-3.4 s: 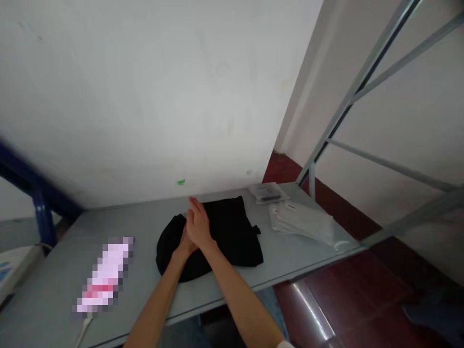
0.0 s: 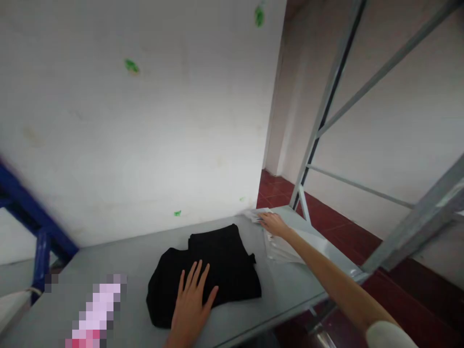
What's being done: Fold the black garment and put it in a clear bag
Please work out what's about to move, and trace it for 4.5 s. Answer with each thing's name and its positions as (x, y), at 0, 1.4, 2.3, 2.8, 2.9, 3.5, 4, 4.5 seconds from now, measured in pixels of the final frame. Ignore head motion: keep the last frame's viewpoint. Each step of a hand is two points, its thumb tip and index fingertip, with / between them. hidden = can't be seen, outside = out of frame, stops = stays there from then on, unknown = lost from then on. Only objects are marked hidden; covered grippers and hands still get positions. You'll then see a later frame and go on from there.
clear plastic bag: hidden (207, 272) (217, 254) (214, 268) (215, 267) (176, 244) (200, 256) (211, 256)
small black garment: hidden (209, 273) (220, 249) (219, 267) (219, 266) (231, 243) (223, 277) (223, 270)

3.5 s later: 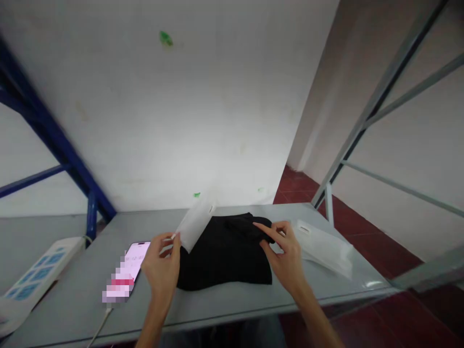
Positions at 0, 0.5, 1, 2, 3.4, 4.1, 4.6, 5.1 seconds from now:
clear plastic bag: (196, 221) (217, 235) (228, 238) (322, 233) (327, 240) stops
small black garment: (246, 229) (235, 258) (236, 252) (236, 241) (220, 232) (227, 240) (227, 238) (219, 238)
left hand: (180, 234)/(176, 235) (207, 255)/(209, 254) (222, 264)/(225, 266) (227, 249)/(232, 242) unknown
right hand: (263, 236)/(253, 223) (235, 262)/(227, 251) (230, 262)/(227, 263) (321, 242)/(326, 234) (242, 247)/(246, 243) (251, 230)/(252, 226) (252, 226)/(252, 221) (253, 226)/(253, 221)

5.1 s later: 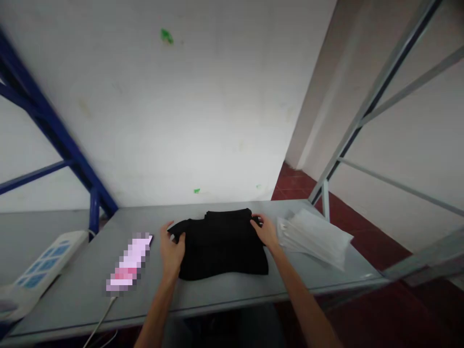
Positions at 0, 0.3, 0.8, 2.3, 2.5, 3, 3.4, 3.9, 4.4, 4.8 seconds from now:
small black garment: (219, 232) (218, 233) (220, 242) (218, 255) (219, 253) (217, 250) (227, 245) (225, 228) (233, 232) (226, 231)
left hand: (184, 231)/(174, 221) (185, 235)/(184, 227) (184, 245)/(186, 244) (189, 249)/(194, 242) (192, 244)/(194, 244) (177, 221)/(177, 220) (205, 243)/(212, 243) (206, 207)/(207, 202) (206, 236)/(209, 223) (204, 238)/(210, 225)
right hand: (252, 220)/(252, 216) (250, 222)/(250, 219) (262, 241)/(257, 238) (261, 259)/(255, 255) (264, 263)/(258, 261) (264, 246)/(260, 239) (257, 238)/(253, 238) (249, 207)/(247, 202) (207, 223)/(205, 211) (206, 233)/(205, 220)

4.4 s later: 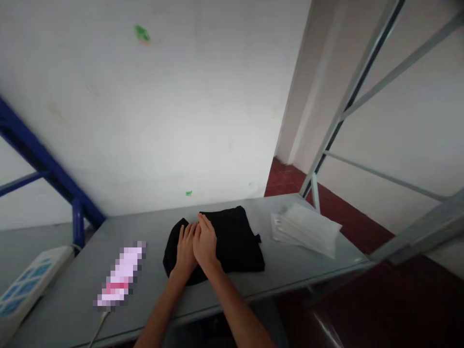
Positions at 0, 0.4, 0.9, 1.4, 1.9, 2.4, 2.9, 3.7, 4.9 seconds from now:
left hand: (201, 239)/(203, 226) (199, 241)/(205, 227) (206, 238)/(206, 225) (206, 239)/(205, 225) (205, 239)/(205, 225) (208, 234)/(212, 221) (213, 228)/(214, 217) (210, 230)/(209, 216) (206, 229)/(206, 217)
right hand: (201, 227)/(198, 214) (201, 236)/(199, 223) (215, 230)/(215, 220) (230, 226)/(228, 216) (240, 225)/(238, 214) (232, 224)/(227, 213) (218, 224)/(217, 215) (234, 220)/(236, 210) (237, 220)/(239, 210)

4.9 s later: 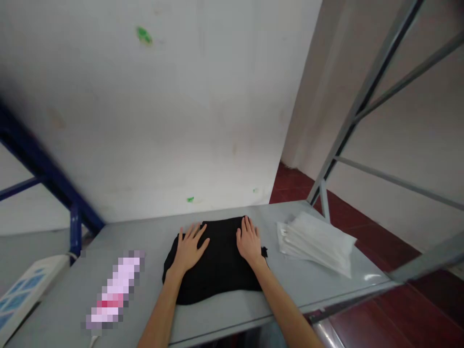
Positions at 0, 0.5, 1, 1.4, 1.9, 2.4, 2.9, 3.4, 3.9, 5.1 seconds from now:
small black garment: (221, 246) (221, 246) (223, 242) (225, 243) (228, 262) (217, 271) (221, 276) (221, 277) (220, 278) (219, 258)
left hand: (207, 239)/(207, 226) (208, 238)/(206, 223) (205, 223)/(207, 221) (204, 226)/(206, 222) (201, 259)/(210, 258) (180, 241)/(177, 240) (180, 262)/(193, 257) (176, 300)/(180, 294) (175, 293)/(176, 296) (175, 249)/(177, 245)
right hand: (240, 230)/(242, 218) (241, 228)/(243, 217) (248, 218)/(245, 214) (252, 222)/(247, 218) (259, 251)/(254, 249) (260, 260)/(253, 255) (278, 282)/(271, 276) (274, 278)/(268, 276) (277, 274)/(270, 275) (266, 236)/(263, 238)

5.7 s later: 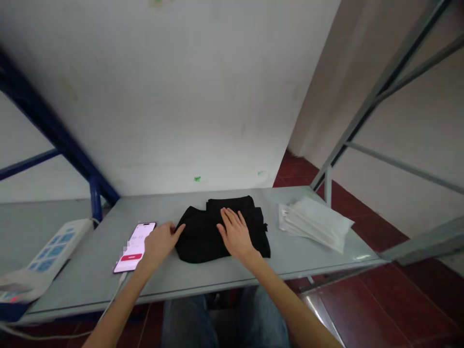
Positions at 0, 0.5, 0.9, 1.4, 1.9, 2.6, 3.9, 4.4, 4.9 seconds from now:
clear plastic bag: (323, 219) (323, 219) (323, 219) (323, 219) (323, 219) (323, 219) (323, 219) (323, 217) (262, 212)
small black garment: (217, 222) (213, 223) (213, 222) (225, 216) (233, 219) (238, 228) (237, 234) (241, 231) (242, 233)
left hand: (183, 224)/(174, 234) (182, 226)/(174, 234) (180, 227)/(175, 235) (217, 208)/(213, 213) (216, 204)/(216, 206) (217, 237)/(200, 226) (227, 236)/(240, 229) (236, 234)/(241, 225) (238, 235)/(237, 218)
right hand: (220, 225)/(220, 210) (198, 237)/(209, 215) (199, 237)/(211, 216) (211, 240)/(226, 217) (240, 228)/(242, 214) (217, 217)/(219, 199) (240, 225)/(238, 213) (306, 219)/(305, 213) (264, 223)/(257, 218)

